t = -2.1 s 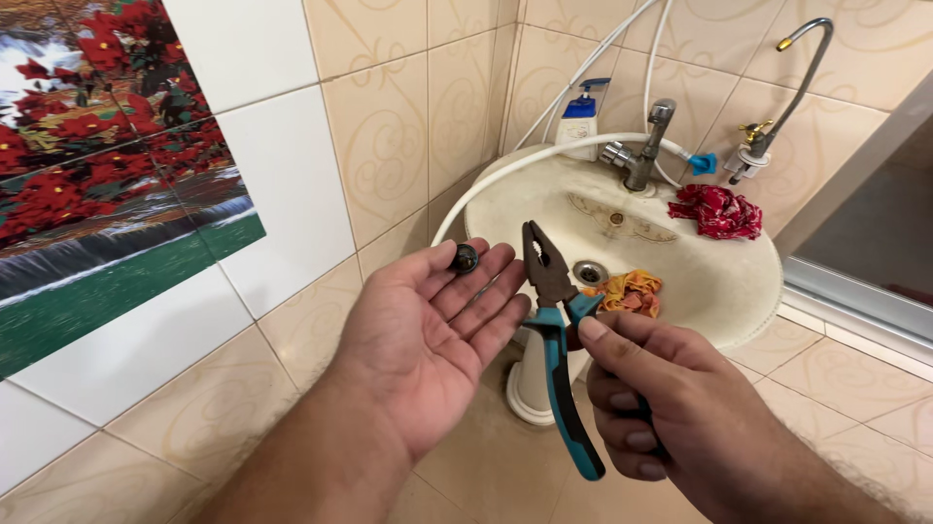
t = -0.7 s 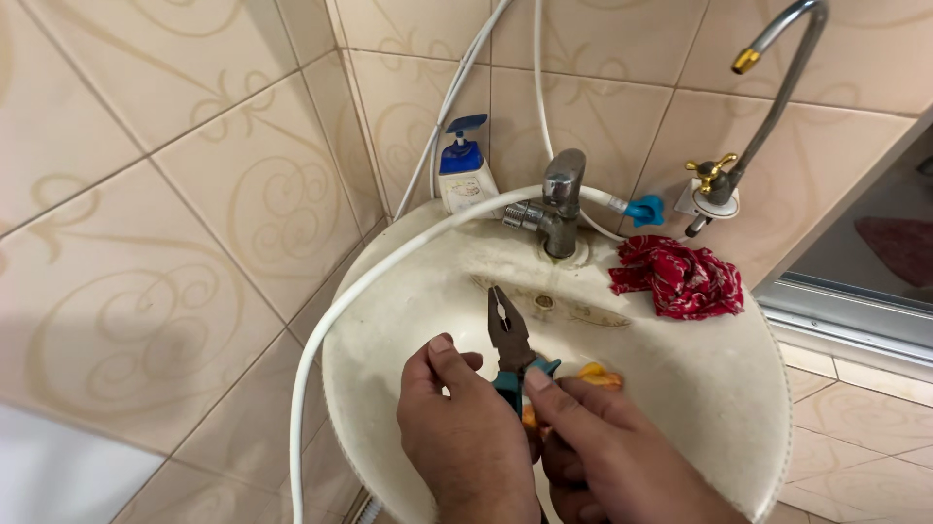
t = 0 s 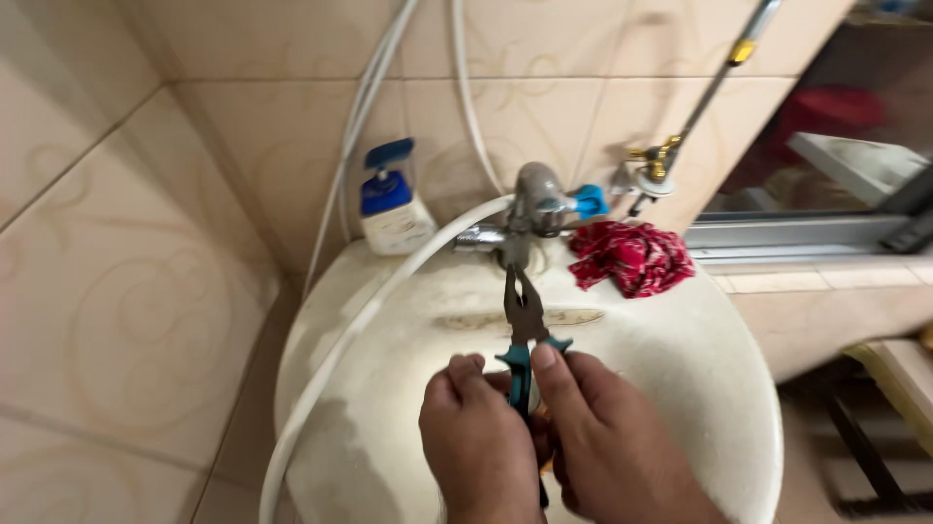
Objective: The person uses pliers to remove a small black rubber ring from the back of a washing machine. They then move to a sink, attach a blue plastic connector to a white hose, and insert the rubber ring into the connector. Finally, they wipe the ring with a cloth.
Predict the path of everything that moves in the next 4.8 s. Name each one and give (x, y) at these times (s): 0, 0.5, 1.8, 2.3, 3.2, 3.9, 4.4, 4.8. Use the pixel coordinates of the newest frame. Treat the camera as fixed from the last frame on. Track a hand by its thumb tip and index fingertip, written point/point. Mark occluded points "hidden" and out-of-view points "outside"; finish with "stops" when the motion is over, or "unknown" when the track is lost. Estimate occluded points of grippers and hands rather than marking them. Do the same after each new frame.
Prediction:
blue and black pliers: (528, 335) (547, 341) (647, 400) (653, 410) (719, 332) (708, 359) stops
small black rubber ring: hidden hidden (507, 361) (473, 346) (449, 369) (435, 404) (382, 454) (260, 402)
white hose with blue connector: (386, 287) (386, 287) (386, 287) (386, 287) (386, 287) (386, 287) (350, 312) (362, 283)
left hand: (463, 364)/(498, 374) (499, 338)/(514, 363) (494, 344)/(518, 361) (458, 333)/(481, 346) (432, 355)/(461, 367) (420, 393)/(448, 399) (363, 444)/(395, 442) (241, 404)/(271, 390)
right hand: (547, 353)/(539, 394) (567, 365)/(557, 386) (596, 423)/(630, 410) (616, 440)/(651, 423) (703, 351)/(736, 333) (592, 270)/(611, 213) (566, 203)/(590, 202) (578, 211)/(606, 216)

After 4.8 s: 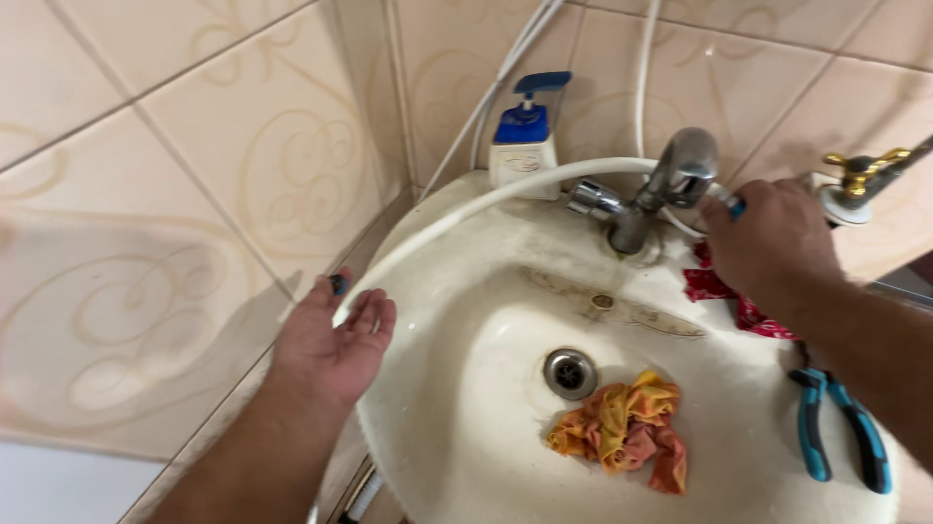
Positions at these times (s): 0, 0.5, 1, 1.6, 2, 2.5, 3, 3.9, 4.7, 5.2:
small black rubber ring: (337, 285) (313, 234) (328, 369) (363, 303) (379, 309) hidden hidden hidden hidden hidden
white hose with blue connector: (452, 218) (460, 200) (448, 211) (458, 181) (488, 197) (469, 220) (460, 224) (479, 237) (466, 244) (454, 243)
left hand: (322, 281)/(348, 279) (304, 225)/(323, 231) (317, 361)/(333, 378) (360, 288)/(375, 317) (379, 290)/(385, 325) (363, 319)/(370, 345) (363, 315)/(372, 344) (343, 322)/(356, 346) (323, 350)/(338, 376) (323, 440)/(326, 451)
right hand: (705, 203)/(739, 219) (718, 218)/(744, 254) (712, 214)/(745, 244) (740, 348)/(753, 393) (723, 360)/(731, 399) (659, 333)/(652, 360) (680, 327)/(688, 347) (765, 340)/(788, 321) (710, 283)/(740, 252) (683, 232)/(714, 254)

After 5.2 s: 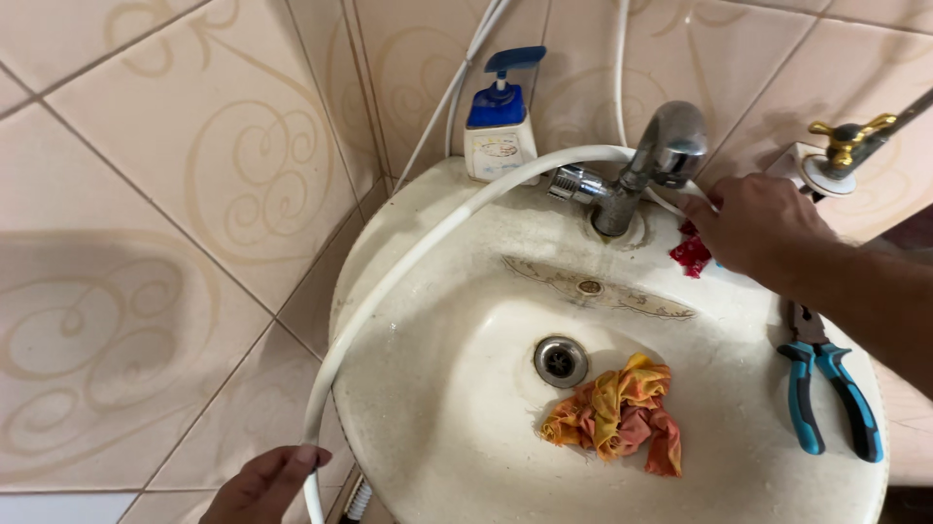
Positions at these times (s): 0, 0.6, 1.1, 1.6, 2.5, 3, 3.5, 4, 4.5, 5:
white hose with blue connector: (445, 226) (424, 185) (433, 164) (451, 181) (480, 186) (471, 248) (458, 285) (524, 235) stops
white soap bottle with blue pump: (499, 135) (499, 135) (499, 135) (499, 135) (499, 135) (499, 135) (485, 227) (514, 155) (512, 164) (503, 167)
left hand: (311, 443)/(316, 453) (313, 411)/(316, 408) (342, 336)/(342, 351) (405, 309)/(400, 340) (451, 285)/(447, 313) (448, 288)/(449, 313) (445, 214)/(456, 246) (477, 95)/(491, 122) (474, 132)/(485, 149) (466, 140)/(473, 176)
right hand: (682, 204)/(712, 225) (685, 211)/(721, 220) (696, 250)/(714, 279) (692, 317)/(690, 313) (705, 327)/(704, 340) (693, 371)/(689, 377) (730, 367)/(780, 367) (672, 385)/(703, 385) (648, 377)/(656, 385) (659, 385)/(661, 395)

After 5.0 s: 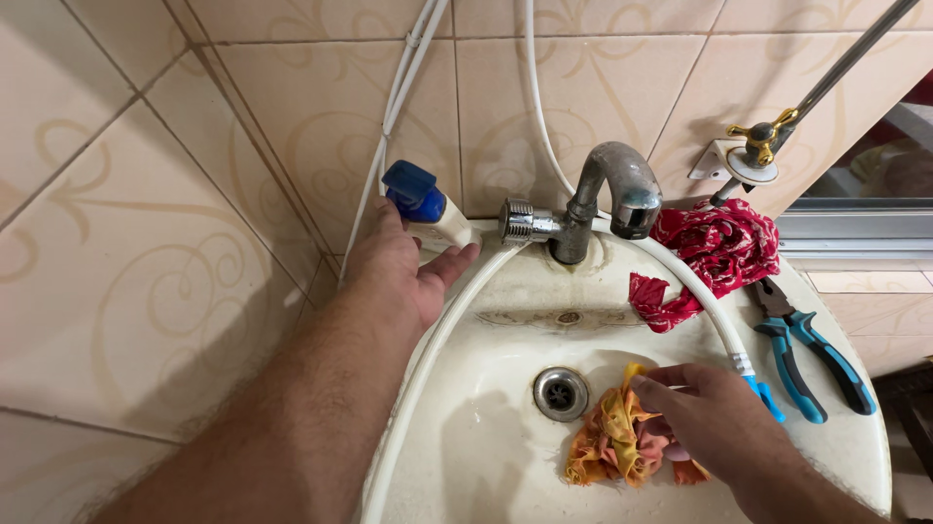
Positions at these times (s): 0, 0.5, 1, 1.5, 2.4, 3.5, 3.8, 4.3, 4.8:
small black rubber ring: hidden hidden hidden (525, 376) hidden hidden hidden outside outside
white soap bottle with blue pump: (432, 214) (444, 184) (451, 187) (441, 197) stops
left hand: (385, 199)/(404, 229) (429, 203)/(435, 200) (434, 207)/(442, 214) (546, 380)/(527, 355) outside outside outside/(538, 507) outside outside
right hand: (642, 384)/(646, 389) (639, 391)/(645, 407) (632, 390)/(636, 407) (582, 373)/(552, 392) (711, 435)/(706, 431) (720, 392)/(712, 400) (743, 377)/(726, 352) (596, 509)/(575, 492) outside

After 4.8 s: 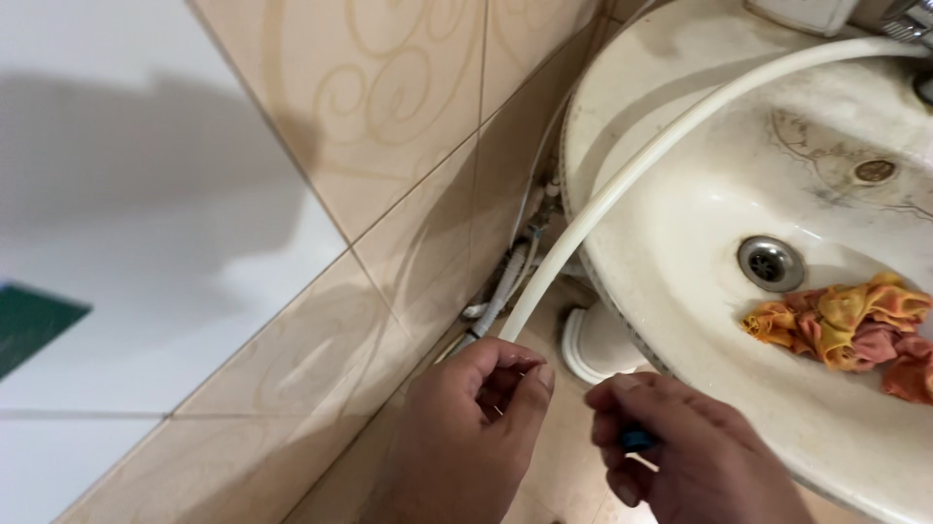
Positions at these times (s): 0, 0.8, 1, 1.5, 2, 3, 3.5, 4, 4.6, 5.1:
small black rubber ring: (634, 437) (607, 509) (581, 489) (575, 266) (587, 210) (600, 241) (619, 225) (611, 219) (601, 213) (597, 219)
left hand: (544, 380)/(537, 381) (551, 492)/(542, 475) (528, 463)/(518, 447) outside outside outside/(462, 521) (463, 520)/(466, 513) stops
right hand: (636, 388)/(617, 406) (594, 462)/(579, 479) (570, 439)/(556, 459) (555, 212)/(551, 249) (591, 168)/(576, 186) (575, 187)/(586, 221) (604, 173)/(603, 204) (593, 166)/(596, 185) (598, 164)/(581, 192) (587, 168)/(573, 197)

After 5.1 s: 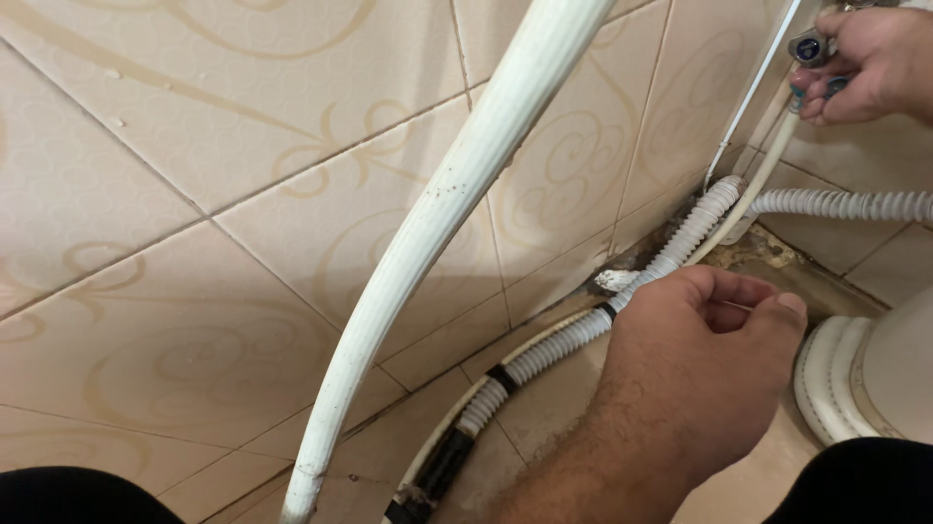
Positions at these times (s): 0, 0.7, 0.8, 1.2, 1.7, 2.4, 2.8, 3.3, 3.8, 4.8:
small black rubber ring: (835, 87) (789, 328) (809, 387) outside outside outside outside outside outside outside
white hose with blue connector: (445, 204) (445, 204) (445, 204) (445, 204) (445, 204) outside outside outside outside outside
left hand: (796, 311)/(774, 321) (796, 348)/(787, 353) (805, 350)/(796, 358) outside outside outside outside outside outside outside
right hand: (826, 18)/(799, 62) (807, 270)/(760, 279) (820, 338)/(781, 347) outside outside outside outside outside outside outside

